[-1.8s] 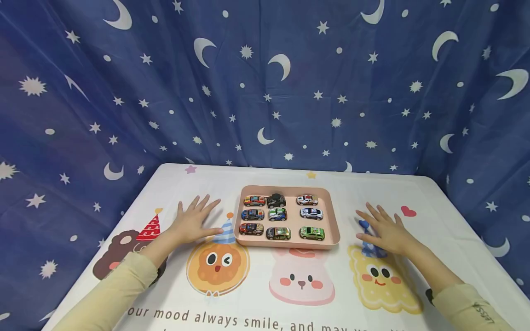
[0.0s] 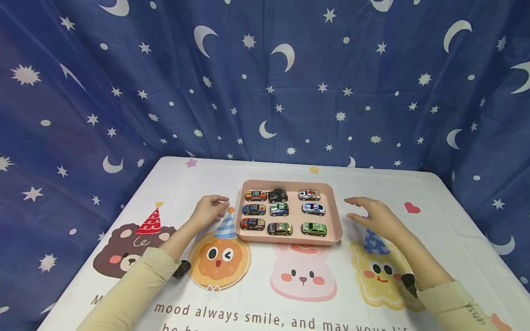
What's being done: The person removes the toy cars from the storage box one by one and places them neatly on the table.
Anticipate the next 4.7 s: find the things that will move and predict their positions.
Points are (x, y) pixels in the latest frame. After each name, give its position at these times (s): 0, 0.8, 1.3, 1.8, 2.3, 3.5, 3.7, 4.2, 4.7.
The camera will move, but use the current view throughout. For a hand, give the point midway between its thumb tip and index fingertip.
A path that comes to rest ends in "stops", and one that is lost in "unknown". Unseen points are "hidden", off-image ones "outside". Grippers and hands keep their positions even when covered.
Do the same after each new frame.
left hand: (228, 201) (237, 202) (239, 206) stops
right hand: (346, 208) (315, 199) (292, 198) (271, 192) (259, 191) (256, 198) (256, 198) (256, 197) (254, 194)

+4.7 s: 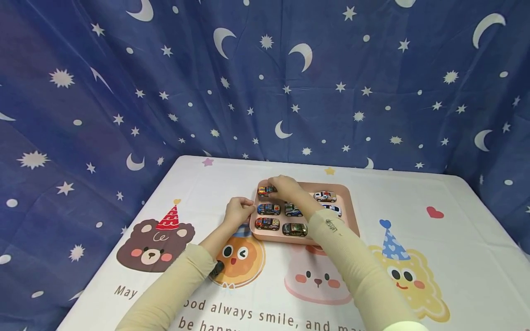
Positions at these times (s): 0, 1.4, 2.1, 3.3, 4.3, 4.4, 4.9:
orange and yellow toy car: (267, 191) (273, 184) (286, 186) (318, 195) (363, 198) stops
right hand: (268, 194) (272, 185) (284, 187) (318, 197) (363, 200) stops

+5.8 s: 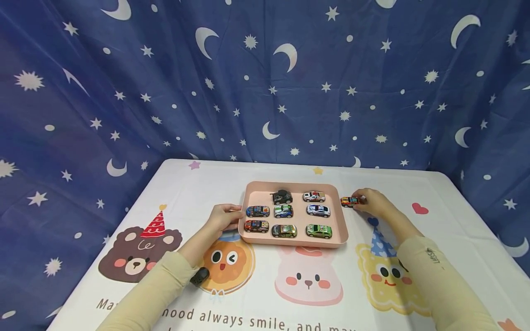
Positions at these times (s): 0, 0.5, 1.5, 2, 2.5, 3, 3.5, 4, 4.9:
right hand: (352, 202) (353, 199) (339, 192) (329, 190) (313, 189) (293, 192) (272, 203) (261, 203) (255, 211)

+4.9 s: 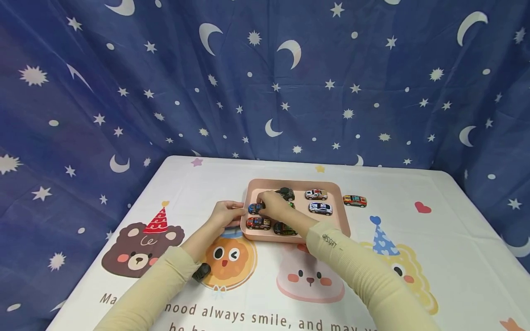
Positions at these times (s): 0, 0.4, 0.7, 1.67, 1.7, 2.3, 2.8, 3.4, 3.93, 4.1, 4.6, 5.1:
blue and orange toy car: (258, 209) (258, 207) (257, 204) (264, 204) (264, 203) (270, 201) (282, 201) (310, 207) (335, 206) (341, 207) (352, 206) (360, 207)
right hand: (257, 208) (258, 208) (258, 205) (263, 205) (264, 205) (268, 201) (280, 201) (306, 207) (334, 206) (340, 207) (349, 206) (358, 206)

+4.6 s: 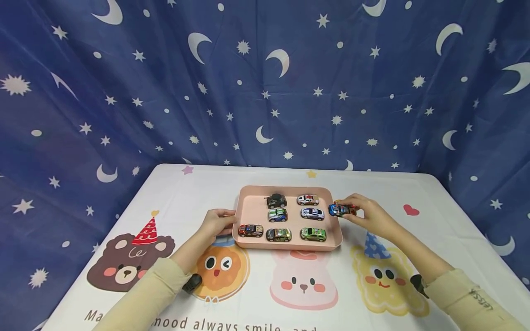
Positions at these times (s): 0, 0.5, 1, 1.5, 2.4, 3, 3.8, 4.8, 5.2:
blue and orange toy car: (342, 210) (350, 210) (348, 213) (347, 216) stops
right hand: (339, 210) (348, 210) (346, 213) (345, 215) (347, 215) (344, 210) (325, 208) (279, 214) (263, 223)

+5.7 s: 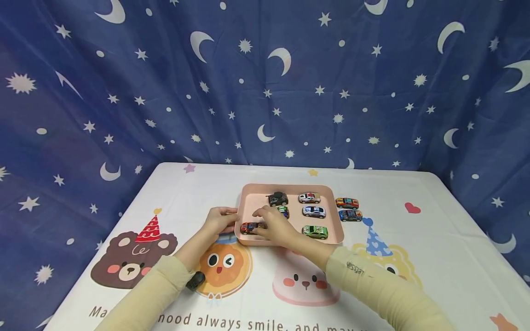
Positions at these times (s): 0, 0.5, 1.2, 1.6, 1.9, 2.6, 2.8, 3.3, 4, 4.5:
red and black toy car: (252, 228) (250, 227) (251, 227) (253, 226) (256, 220) (272, 217) (281, 215) (312, 214) (349, 218) (359, 227)
right hand: (253, 224) (250, 227) (252, 229) (254, 227) (258, 223) (271, 217) (281, 216) (313, 216) (348, 220) (357, 227)

